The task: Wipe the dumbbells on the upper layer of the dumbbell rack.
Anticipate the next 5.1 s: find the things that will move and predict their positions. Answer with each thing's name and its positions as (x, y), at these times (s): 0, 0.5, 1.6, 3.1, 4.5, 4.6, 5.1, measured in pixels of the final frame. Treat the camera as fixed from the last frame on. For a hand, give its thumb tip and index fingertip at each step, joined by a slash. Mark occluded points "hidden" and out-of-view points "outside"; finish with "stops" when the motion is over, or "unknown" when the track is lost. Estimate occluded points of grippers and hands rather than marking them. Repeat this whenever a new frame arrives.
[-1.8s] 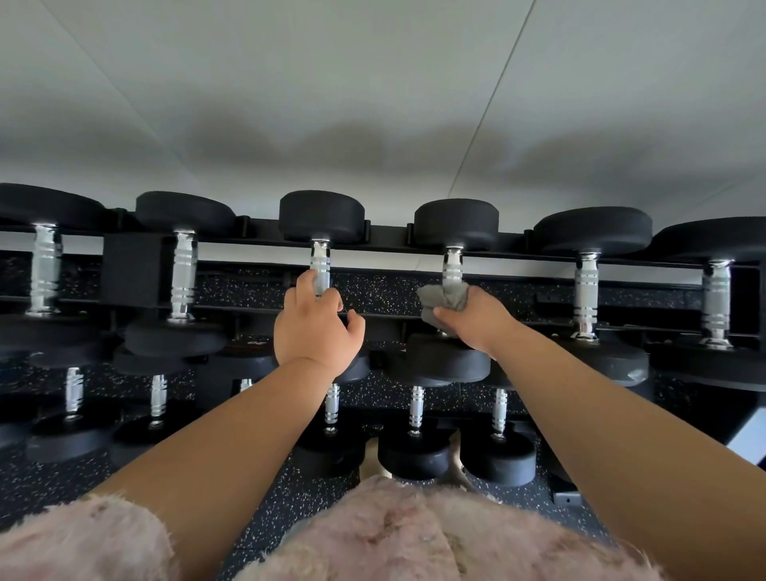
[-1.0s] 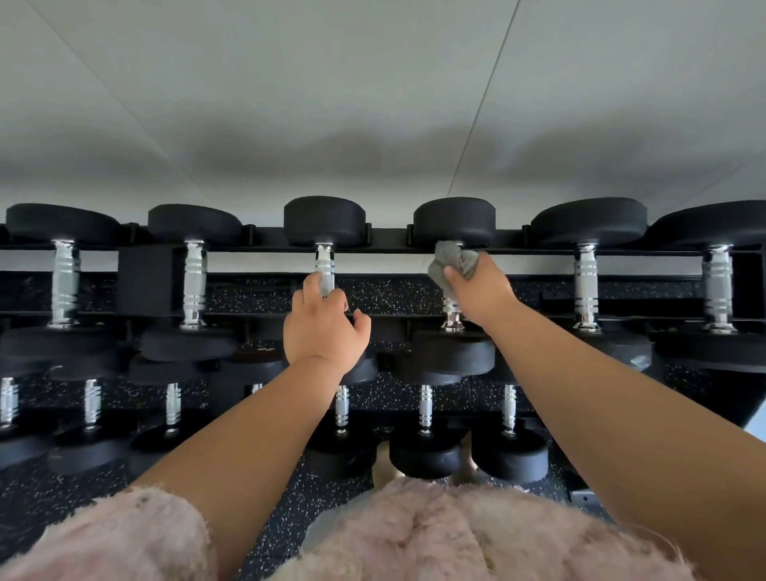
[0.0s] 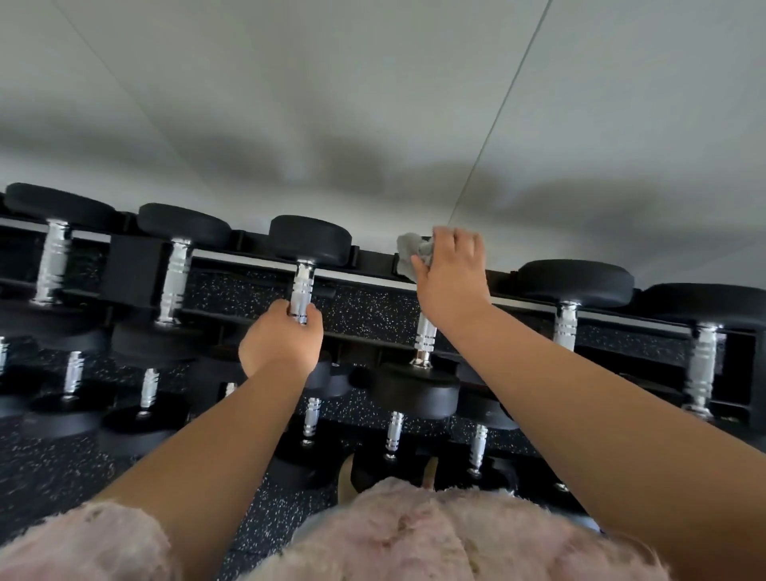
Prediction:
gray cleaning cloth: (413, 254) (428, 245) (419, 261) (476, 249) (396, 255) (392, 257) (410, 251)
right hand: (419, 260)/(436, 234) (427, 244)/(444, 245) (417, 263)/(421, 240) (475, 238)/(468, 246) (393, 247)/(401, 242) (389, 253)/(394, 245) (399, 247)/(404, 240)

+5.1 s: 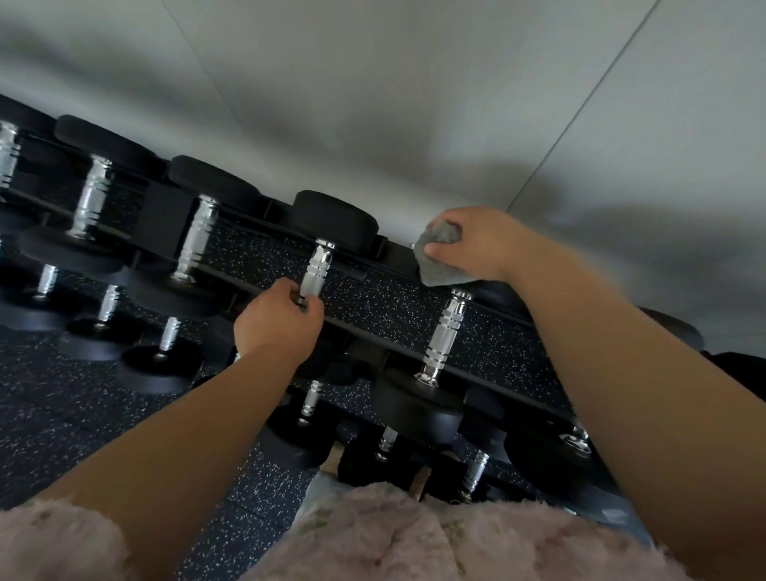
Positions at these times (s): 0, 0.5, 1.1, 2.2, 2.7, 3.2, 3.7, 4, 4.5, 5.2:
gray cleaning cloth: (439, 255) (447, 252) (475, 246) (502, 382) (581, 472) (569, 467) (617, 490) (557, 473) (559, 481) (608, 489)
left hand: (309, 294)/(299, 298) (308, 294)/(300, 298) (307, 294)/(298, 299) (372, 326)/(358, 309) (481, 395)/(459, 382) (472, 394)/(455, 397) (485, 409)/(465, 407) (480, 399)/(457, 402) (478, 392)/(456, 395) (468, 376)/(452, 391)
right hand: (427, 248)/(435, 242) (436, 246)/(447, 246) (464, 224)/(469, 231) (507, 366)/(505, 381) (578, 471)/(597, 491) (571, 470)/(575, 469) (631, 489)/(632, 476) (557, 479)/(584, 451) (555, 484)/(574, 452) (622, 486)/(611, 483)

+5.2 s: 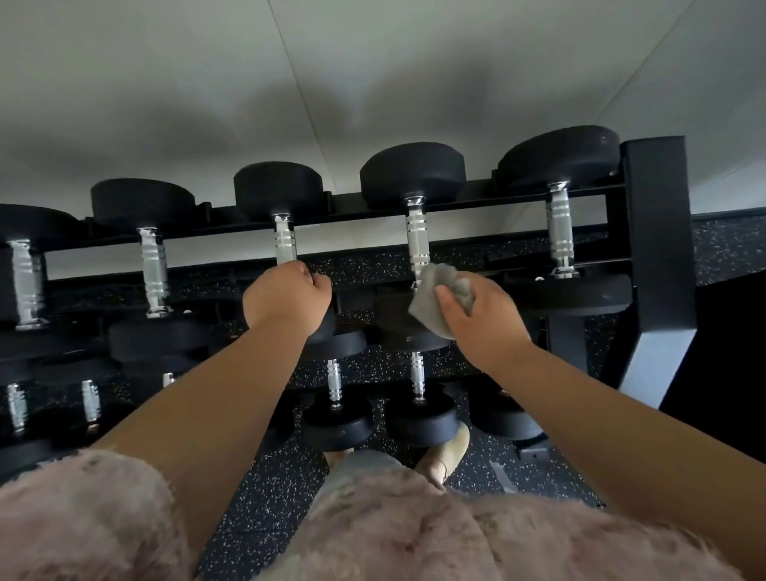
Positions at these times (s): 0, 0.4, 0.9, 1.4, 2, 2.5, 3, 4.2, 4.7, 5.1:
gray cleaning cloth: (437, 297) (428, 290) (415, 290) (414, 286) (385, 318) (384, 307) (414, 304) (407, 241) (407, 224) (412, 254)
right hand: (439, 287)/(443, 293) (428, 282)/(436, 296) (413, 286)/(427, 298) (418, 274)/(426, 287) (381, 326)/(384, 297) (377, 308)/(389, 297) (408, 303)/(413, 290) (406, 228)/(419, 234) (405, 211)/(419, 221) (407, 244)/(421, 250)

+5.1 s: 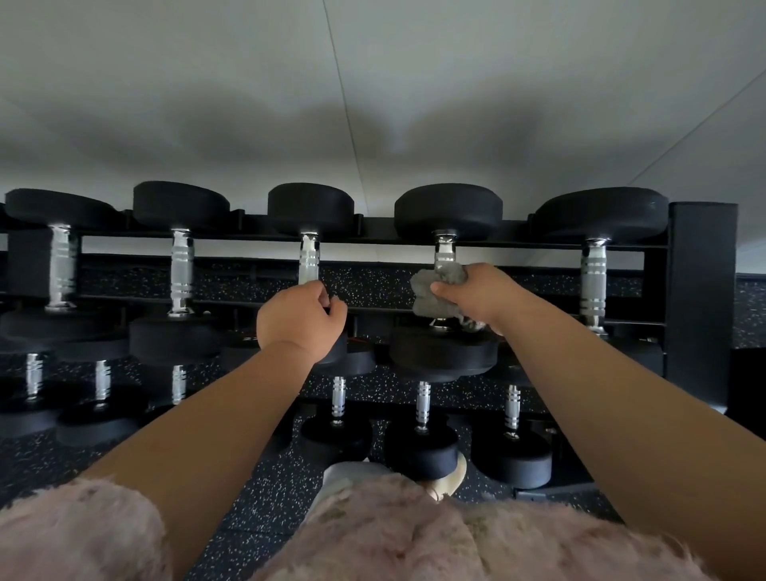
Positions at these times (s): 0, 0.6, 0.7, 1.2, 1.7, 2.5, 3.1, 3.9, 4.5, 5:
gray cleaning cloth: (437, 291) (443, 277) (448, 255) (439, 257) (447, 267) (501, 209) (437, 209) (466, 192) (445, 202) (445, 195)
left hand: (332, 298)/(323, 313) (332, 297)/(323, 312) (332, 296)/(324, 311) (333, 299)/(324, 313) (337, 299)/(326, 315) (421, 290)/(422, 318) (436, 291)/(439, 316) (431, 294)/(438, 315) stops
right hand: (434, 281)/(446, 288) (448, 266)/(452, 275) (452, 240)/(457, 252) (445, 244)/(455, 253) (452, 257)/(459, 260) (520, 203)/(531, 182) (443, 211)/(439, 182) (478, 182)/(471, 188) (439, 195)/(448, 193) (444, 192)/(455, 194)

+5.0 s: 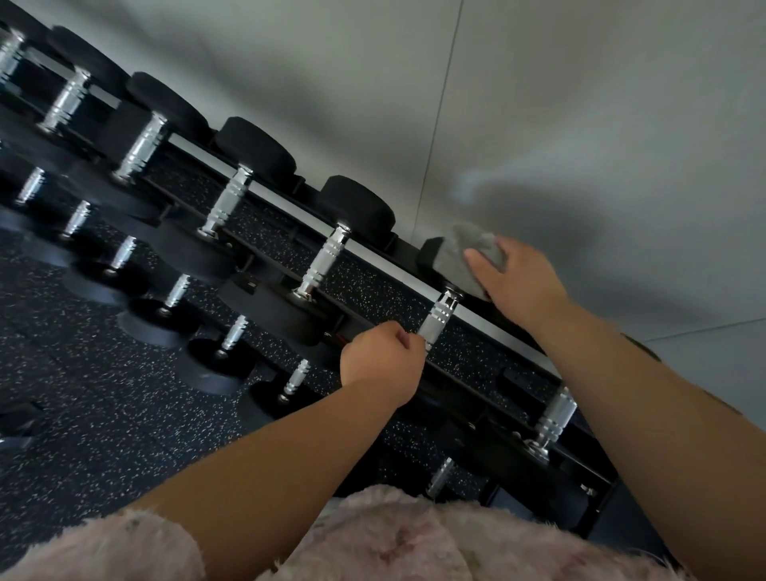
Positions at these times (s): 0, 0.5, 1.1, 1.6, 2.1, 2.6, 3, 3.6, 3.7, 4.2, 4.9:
gray cleaning cloth: (467, 256) (437, 245) (475, 254) (489, 264) (500, 262) (507, 270) (503, 265) (509, 309) (506, 328) (577, 437) (514, 460)
left hand: (408, 334)/(404, 354) (408, 332)/(402, 352) (410, 333)/(406, 351) (410, 333)/(407, 354) (410, 335)/(407, 355) (411, 335)/(408, 354) (409, 336)/(405, 354) (409, 335)/(404, 355) (408, 335)/(403, 356) (459, 386)/(439, 390) (462, 388)/(440, 388)
right hand: (466, 253)/(476, 260) (431, 244)/(447, 238) (483, 252)/(487, 261) (496, 258)/(489, 268) (493, 259)/(502, 263) (508, 263)/(501, 275) (504, 265)/(494, 274) (509, 308)/(513, 309) (510, 325)/(508, 328) (598, 435)/(587, 448) (503, 471)/(515, 466)

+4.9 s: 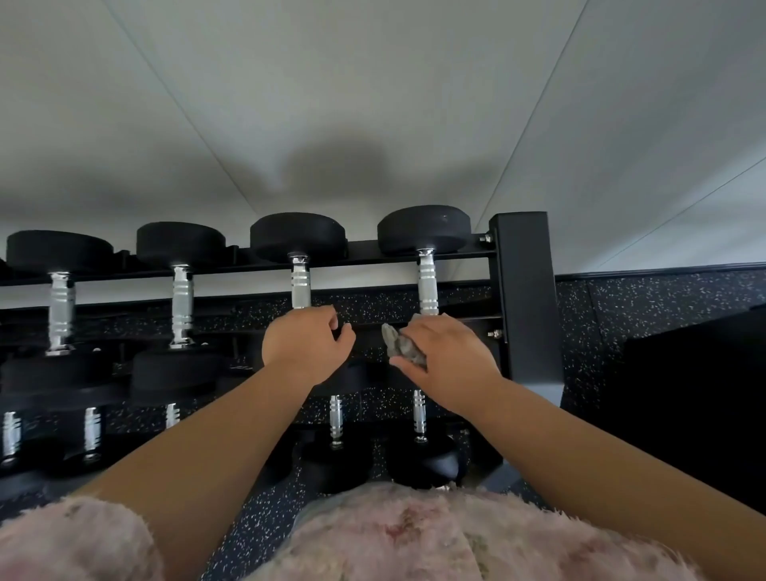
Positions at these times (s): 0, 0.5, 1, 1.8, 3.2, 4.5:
gray cleaning cloth: (401, 344) (418, 342) (463, 327) (401, 352) (423, 327) (417, 303)
right hand: (395, 356)/(408, 348) (421, 346)/(425, 341) (467, 324)/(470, 337) (389, 361)/(396, 334) (433, 325)/(442, 328) (422, 304)/(436, 314)

